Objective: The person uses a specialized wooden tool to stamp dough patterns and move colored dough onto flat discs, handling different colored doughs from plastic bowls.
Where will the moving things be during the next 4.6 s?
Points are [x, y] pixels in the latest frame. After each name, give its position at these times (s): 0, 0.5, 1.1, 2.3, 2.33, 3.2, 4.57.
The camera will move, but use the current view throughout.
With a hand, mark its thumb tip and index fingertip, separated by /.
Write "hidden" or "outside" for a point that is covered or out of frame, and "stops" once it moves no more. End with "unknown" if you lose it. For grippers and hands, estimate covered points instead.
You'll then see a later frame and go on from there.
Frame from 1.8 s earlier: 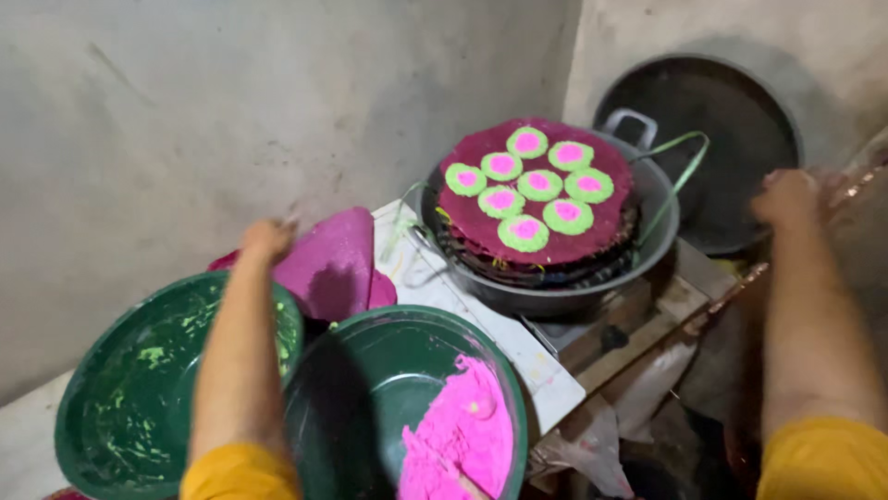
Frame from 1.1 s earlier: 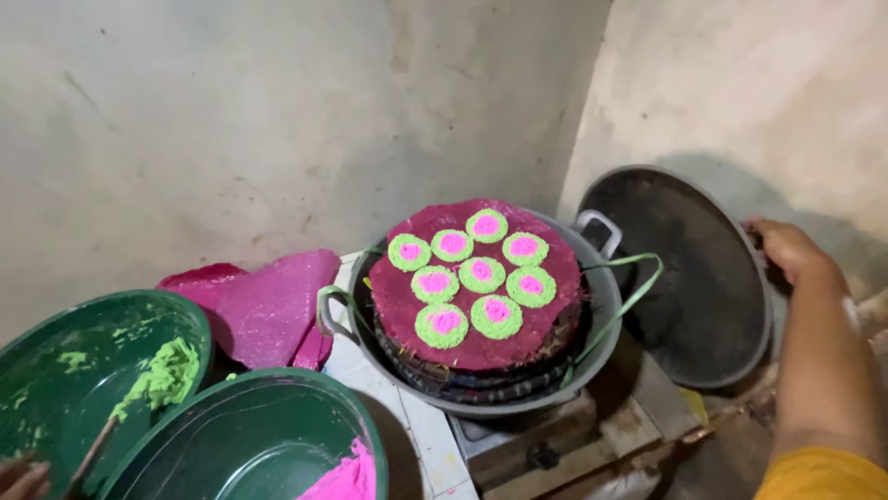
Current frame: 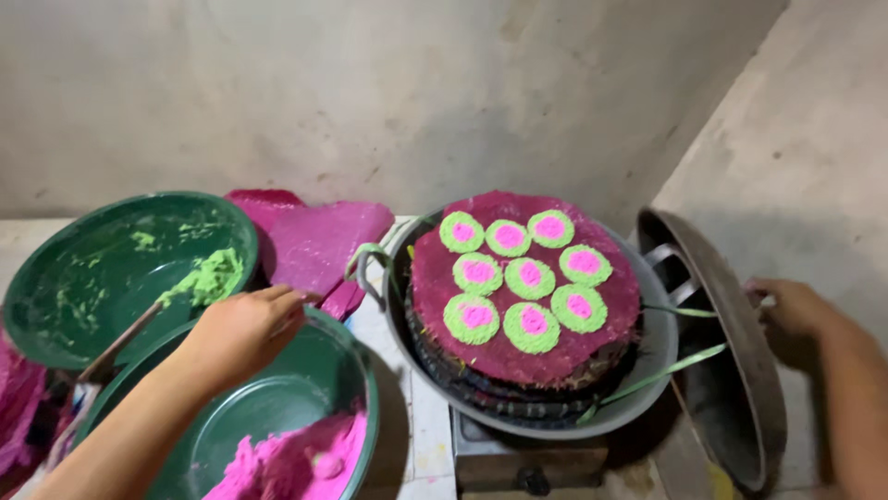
large metal wok lid: [721, 347] [644, 327] [531, 297] [445, 336] [441, 337] hidden hidden
left hand: [302, 326]/[305, 306] [402, 284]/[403, 230] [454, 304]/[447, 252] [258, 370]/[267, 331] [221, 367]/[229, 328] outside outside

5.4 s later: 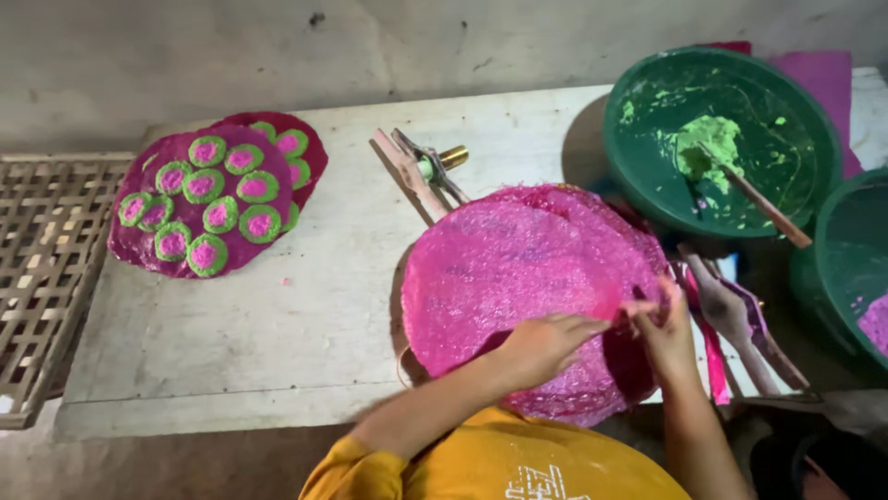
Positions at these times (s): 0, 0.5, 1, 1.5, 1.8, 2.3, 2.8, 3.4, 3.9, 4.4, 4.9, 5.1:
round pink woven mat: [516, 294] [553, 315] [545, 303] [551, 293] [534, 294] [515, 294] stops
white ring mold: [413, 367] [399, 351] [384, 333] [483, 313] [483, 313] [483, 313] [483, 313] [482, 306] [489, 335] [500, 328] [481, 327] [459, 319]
wooden dough press with brass nozzle: [422, 169] [422, 169] [422, 169] [422, 169] [422, 169] [422, 169] [410, 144] [621, 208] [532, 297] [536, 289] [536, 289] [529, 294]
left hand: [585, 360]/[613, 322] [450, 331]/[425, 309] [377, 325]/[372, 318] [452, 301]/[416, 269] [435, 320]/[403, 295] [431, 313]/[384, 297] [390, 371]/[365, 348] [468, 288]/[472, 276] [477, 310]/[474, 299] [525, 376]/[500, 284] [516, 368]/[481, 289] [488, 353]/[451, 275]
right hand: [629, 307]/[656, 274] [643, 306]/[673, 265] [627, 319]/[643, 297] [606, 327]/[660, 298] [683, 320]/[738, 288] [507, 246]/[513, 209] [411, 171]/[428, 171] [625, 296]/[610, 266] [560, 344]/[574, 298] [514, 308]/[525, 311] [600, 262]/[584, 288] [557, 312]/[562, 265]

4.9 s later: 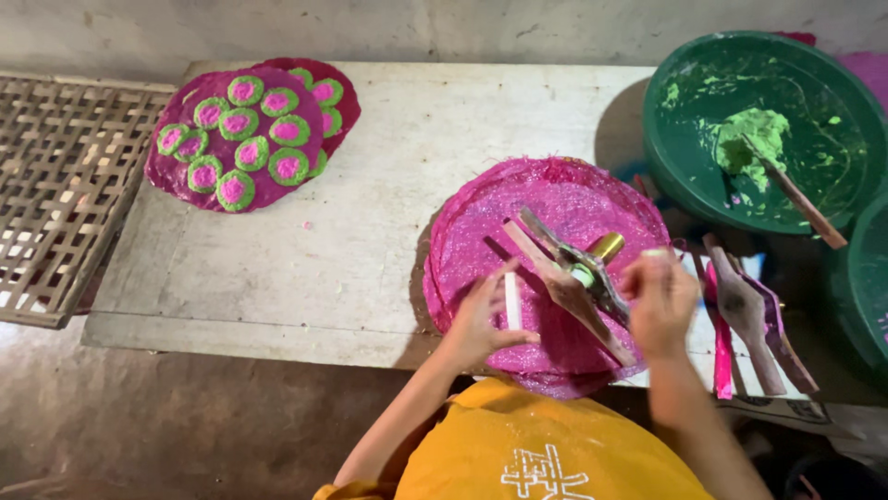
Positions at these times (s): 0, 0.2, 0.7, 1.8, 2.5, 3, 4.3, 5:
white ring mold: [512, 301] [490, 291] [492, 221] stops
wooden dough press with brass nozzle: [576, 275] [569, 274] [592, 234] [513, 246] [502, 248] [489, 259] [541, 371] [523, 313]
left hand: [544, 348]/[517, 262] [516, 329]/[486, 245] [475, 266]/[464, 247] [397, 204]/[439, 205] [405, 212]/[432, 220] [391, 214]/[422, 225] [542, 359]/[556, 326] [513, 322]/[530, 318]
right hand: [652, 248]/[629, 274] [595, 296]/[607, 248] [614, 298]/[610, 280] [571, 242]/[591, 299] [549, 255]/[579, 284] [536, 263]/[563, 304] [640, 413]/[658, 344] [773, 450]/[813, 436]

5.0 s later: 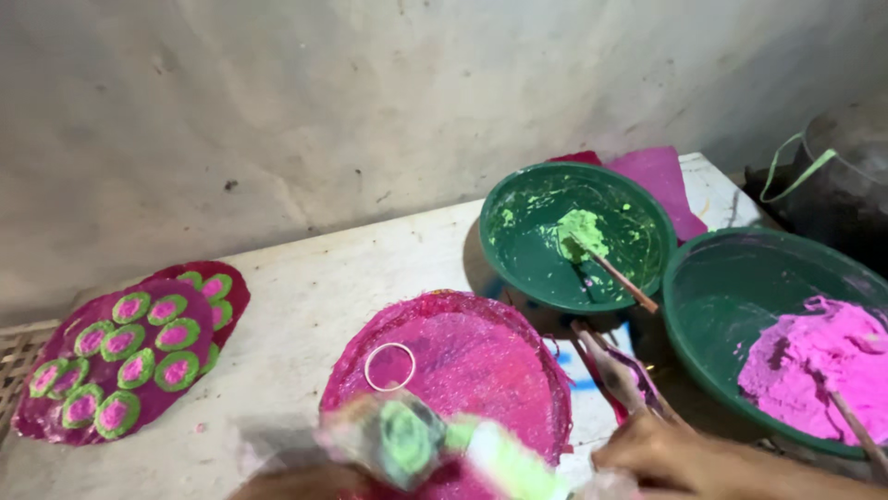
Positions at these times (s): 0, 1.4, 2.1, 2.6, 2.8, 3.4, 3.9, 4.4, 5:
wooden dough press with brass nozzle: [409, 442] [374, 366] [257, 394] [277, 427] [204, 420] [259, 369] [290, 399] [240, 401] [207, 408]
wooden spatula with green dough: [619, 278] [509, 342] [430, 396] [367, 410] [323, 407] [341, 412] [375, 394] [280, 411] [328, 433]
left hand: [407, 453]/[425, 442] [385, 403]/[383, 390] [284, 404]/[262, 381] [294, 450]/[270, 410] [228, 425]/[200, 401] [274, 388]/[239, 357] [299, 424]/[281, 382] [260, 418]/[250, 395] [227, 415]/[200, 394]
right hand: [617, 499]/[641, 472] [529, 362]/[512, 333] [446, 410]/[436, 388] [344, 435]/[309, 422] [356, 414]/[338, 390] [347, 433]/[338, 411] [337, 413]/[313, 397] [331, 441]/[278, 409] [342, 437]/[340, 466]

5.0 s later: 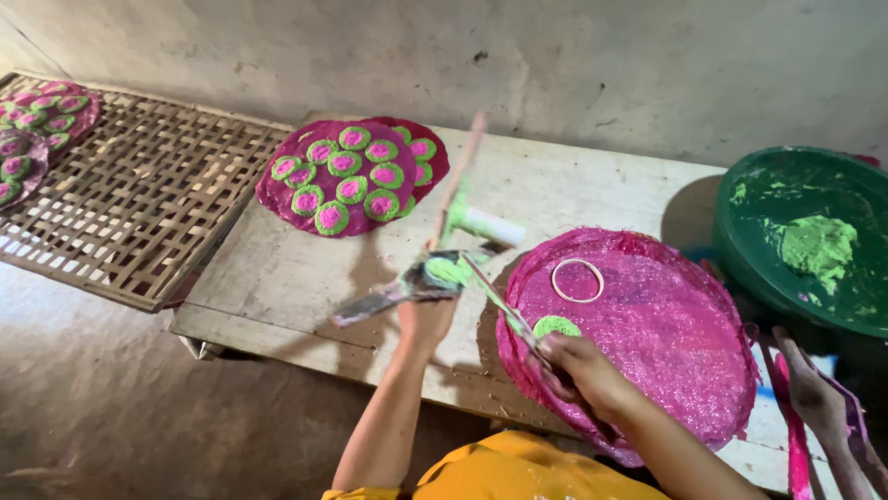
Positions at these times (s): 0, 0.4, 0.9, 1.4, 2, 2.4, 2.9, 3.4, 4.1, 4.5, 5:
wooden dough press with brass nozzle: [447, 264] [464, 270] [465, 270] [473, 253] [452, 246] [443, 240] [456, 278] [472, 224] [490, 219] [495, 275] [510, 251]
wooden spatula with green dough: [527, 333] [509, 293] [509, 307] [512, 311] [500, 325] [572, 282] [603, 238] [550, 249] [561, 268] [630, 270] [604, 237]
left hand: [460, 277]/[445, 250] [478, 278]/[464, 247] [480, 290]/[463, 252] [485, 289]/[484, 274] [459, 265]/[437, 220] [451, 275]/[448, 259] [448, 326]/[462, 308] [494, 267]/[489, 241] [502, 267]/[502, 251] [492, 297]/[490, 265] [535, 283]/[497, 216]
right hand: [544, 343]/[532, 365] [517, 318]/[521, 311] [520, 309]/[509, 330] [524, 319]/[521, 347] [522, 353]/[511, 320] [581, 315]/[572, 285] [640, 263]/[615, 234] [561, 282]/[557, 257] [577, 287]/[570, 261] [660, 286]/[654, 302] [628, 277]/[615, 233]

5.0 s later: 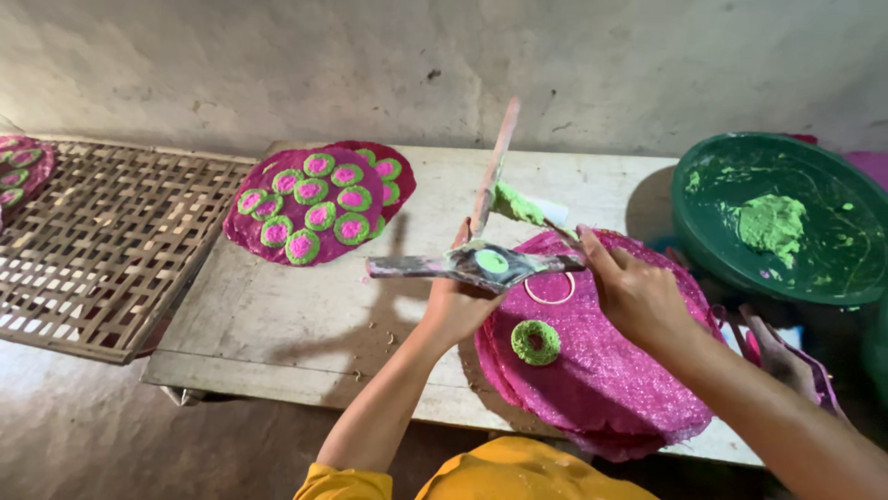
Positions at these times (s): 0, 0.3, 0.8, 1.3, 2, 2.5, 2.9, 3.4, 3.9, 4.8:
white ring mold: [549, 283] [549, 283] [549, 283] [549, 283] [549, 283] [549, 283] [549, 283] [549, 283] [549, 283] [529, 279]
wooden dough press with brass nozzle: [486, 257] [481, 253] [461, 261] [492, 315] [463, 299] [530, 328] [613, 369] [541, 402] [659, 351] [701, 341]
wooden spatula with green dough: [572, 236] [574, 238] [583, 264] [596, 331] [763, 358] [816, 295] stops
left hand: [513, 287]/[470, 224] [504, 289]/[486, 250] [475, 281]/[451, 231] [501, 332]/[504, 311] [464, 313]/[454, 295] [537, 372]/[534, 365] [588, 404]/[596, 375] [559, 454]/[574, 409] [506, 284]/[501, 283] [527, 350]/[527, 340]
right hand: [601, 273]/[584, 231] [611, 264]/[578, 223] [601, 279]/[583, 256] [543, 333]/[524, 315] [682, 352]/[639, 308] [696, 264]/[737, 218] [700, 318]/[708, 256] [577, 435]/[581, 354] [628, 443]/[614, 382] [647, 424]/[646, 389]

